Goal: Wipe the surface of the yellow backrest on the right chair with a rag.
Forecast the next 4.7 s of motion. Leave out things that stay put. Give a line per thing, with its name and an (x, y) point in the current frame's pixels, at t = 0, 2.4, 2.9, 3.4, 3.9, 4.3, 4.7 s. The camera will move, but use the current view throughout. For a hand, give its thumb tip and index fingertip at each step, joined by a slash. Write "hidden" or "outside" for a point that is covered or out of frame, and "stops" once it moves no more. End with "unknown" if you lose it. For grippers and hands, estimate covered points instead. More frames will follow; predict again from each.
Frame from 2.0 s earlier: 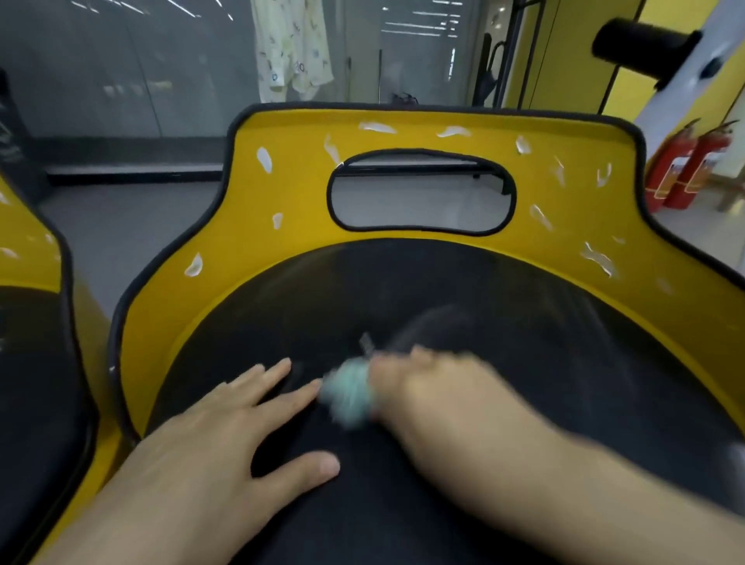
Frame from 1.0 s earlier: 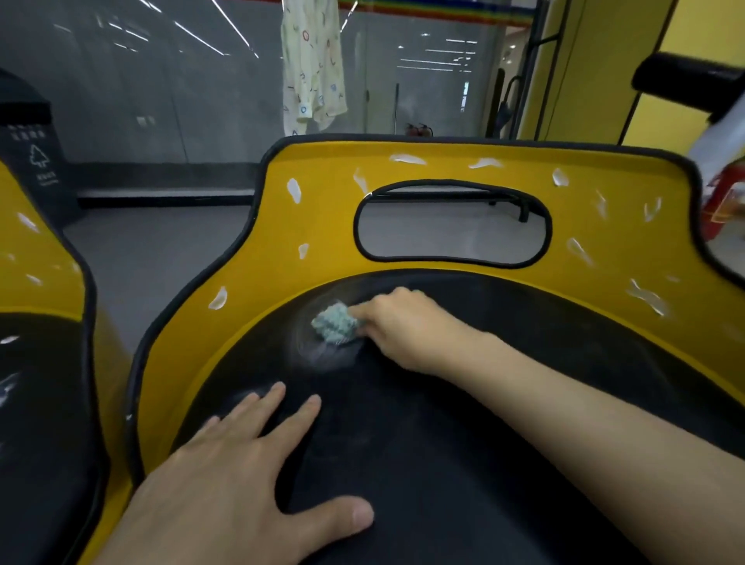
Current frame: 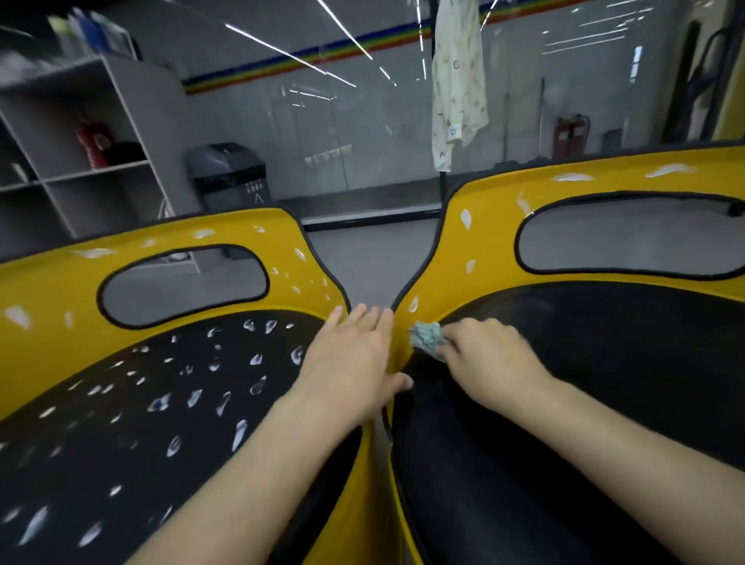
blue-green rag: (426, 338) hidden hidden (444, 281) (418, 325) (415, 325) (416, 311)

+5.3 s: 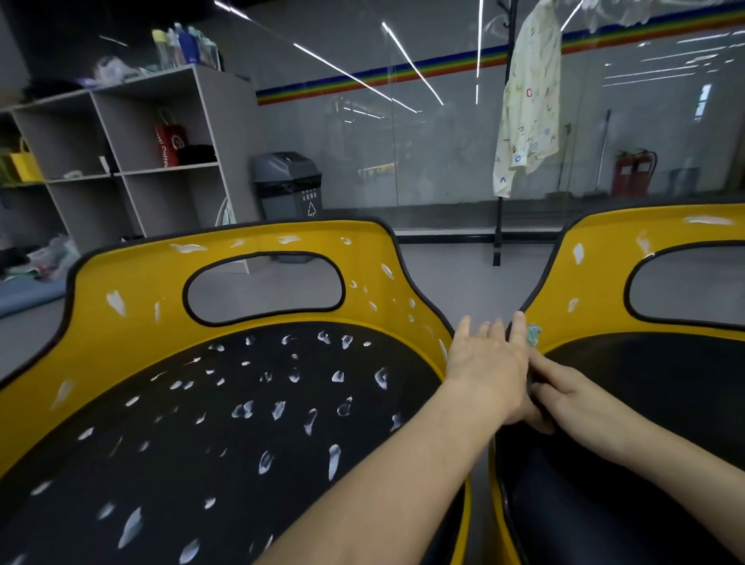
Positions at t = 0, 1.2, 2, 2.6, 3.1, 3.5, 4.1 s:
blue-green rag: (533, 335) (591, 307) (578, 288) (591, 281) (595, 266) (593, 301) (586, 275)
left hand: (549, 419)/(520, 304) (583, 389)/(536, 281) (591, 389)/(542, 280) stops
right hand: (534, 386)/(507, 334) (582, 337)/(583, 292) (587, 325)/(577, 271) (578, 317)/(582, 262) (581, 296)/(586, 245) (590, 332)/(588, 281) (582, 307)/(580, 255)

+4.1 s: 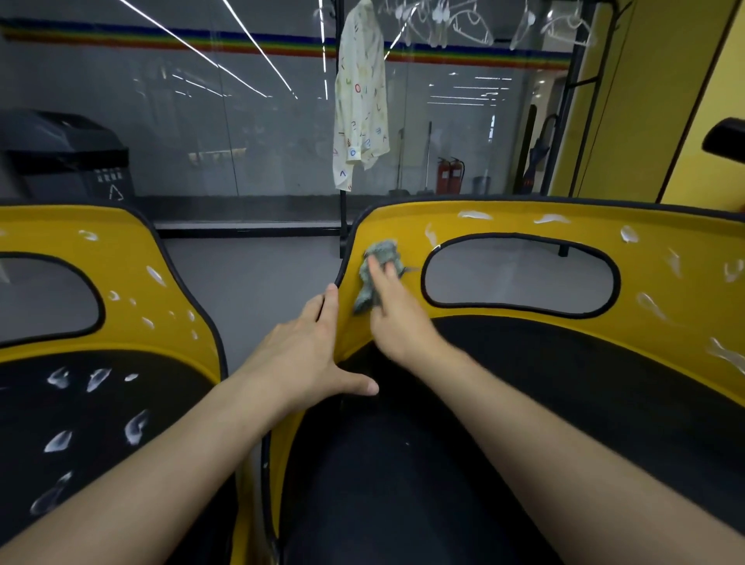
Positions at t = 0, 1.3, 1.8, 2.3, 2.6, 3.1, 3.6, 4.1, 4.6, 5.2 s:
blue-green rag: (378, 269) (441, 244) (482, 227) (487, 217) (443, 225) (447, 223) (439, 225) (442, 222) (479, 217) (487, 220)
left hand: (381, 385)/(337, 278) (381, 380)/(347, 271) (445, 259)/(418, 188) (413, 246)/(411, 191) (416, 237)/(408, 190) (412, 238)/(408, 193) (413, 236)/(409, 191) (410, 237)/(411, 191) (410, 236)/(413, 188) (458, 265)/(487, 224)
right hand: (377, 302)/(373, 248) (444, 287)/(429, 239) (471, 278)/(465, 221) (488, 268)/(474, 219) (433, 273)/(422, 227) (438, 271)/(424, 224) (446, 269)/(422, 229) (444, 271)/(429, 230) (480, 265)/(465, 217) (527, 246)/(489, 236)

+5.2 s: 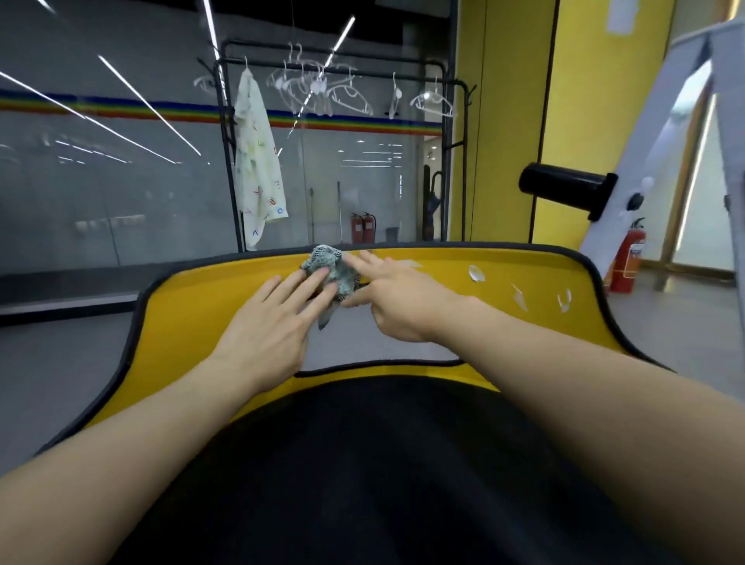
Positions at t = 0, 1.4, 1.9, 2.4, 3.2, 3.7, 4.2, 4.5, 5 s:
blue-green rag: (331, 271) (282, 284) (282, 297) (298, 278) (382, 270) (417, 290) (413, 273) (379, 269) (402, 264)
left hand: (306, 326)/(332, 276) (317, 330)/(293, 273) (301, 344)/(293, 288) (336, 334)/(322, 274) (402, 316)/(397, 262) (395, 288)/(405, 260) (449, 320)/(423, 274) (418, 305)/(381, 270) (440, 302)/(408, 266)
right hand: (375, 296)/(337, 289) (466, 277)/(470, 227) (466, 278)/(471, 225) (467, 279)/(471, 226) (469, 279)/(474, 225) (468, 280)/(474, 227) (468, 279)/(474, 228) (469, 278)/(477, 228) (477, 267)/(482, 230)

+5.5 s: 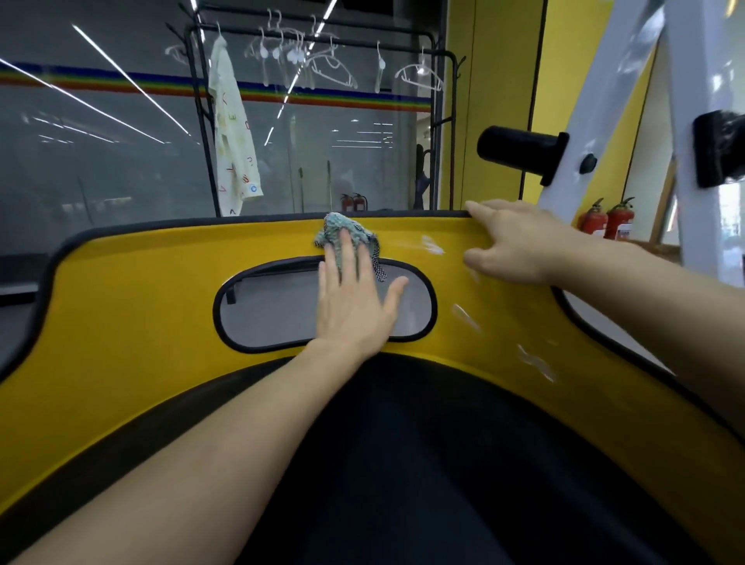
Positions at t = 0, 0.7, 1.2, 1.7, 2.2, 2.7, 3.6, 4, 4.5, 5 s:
blue-green rag: (348, 238) (439, 250) (417, 238) (431, 248) (462, 265) (481, 277) (456, 322) (454, 328) (453, 343) (455, 309)
left hand: (401, 277)/(361, 238) (479, 308)/(452, 256) (446, 288)/(427, 236) (458, 303)/(441, 246) (481, 327)/(475, 262) (498, 348)/(494, 279) (495, 356)/(473, 324) (499, 355)/(469, 320) (490, 374)/(465, 354) (500, 351)/(476, 307)
right hand: (464, 248)/(465, 195) (458, 248)/(466, 200) (465, 248)/(469, 202) (484, 256)/(488, 196) (527, 309)/(534, 214) (536, 338)/(551, 242) (545, 338)/(555, 251) (551, 341)/(556, 252) stops

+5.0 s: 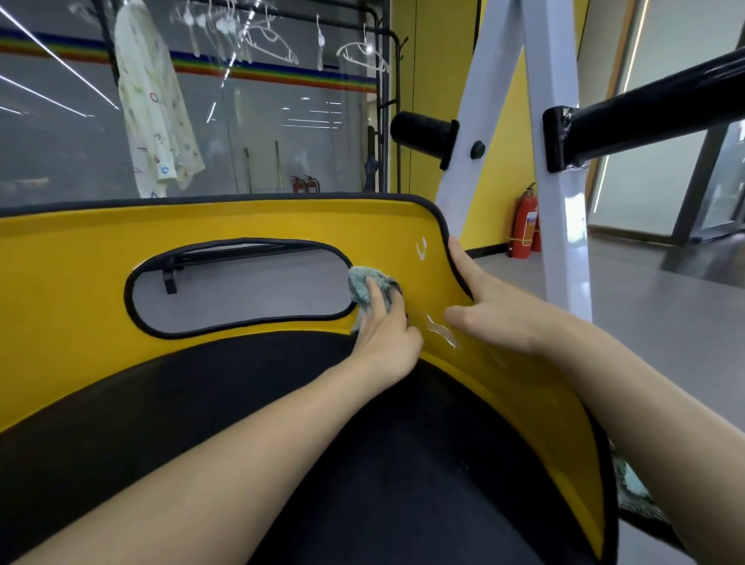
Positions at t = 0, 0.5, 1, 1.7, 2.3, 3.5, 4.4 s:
blue-green rag: (372, 287) (369, 290) (390, 268) (388, 299) (406, 273) (406, 300) (405, 302)
left hand: (410, 323)/(393, 284) (420, 339)/(395, 286) (432, 327)/(418, 277) (419, 350)/(418, 299) (428, 331)/(433, 280) (453, 343)/(436, 289) (446, 345)/(448, 310)
right hand: (442, 310)/(449, 231) (450, 348)/(460, 270) (452, 341)/(459, 267) (453, 342)/(458, 267) (464, 344)/(461, 273) (489, 322)/(476, 289) (496, 339)/(476, 289)

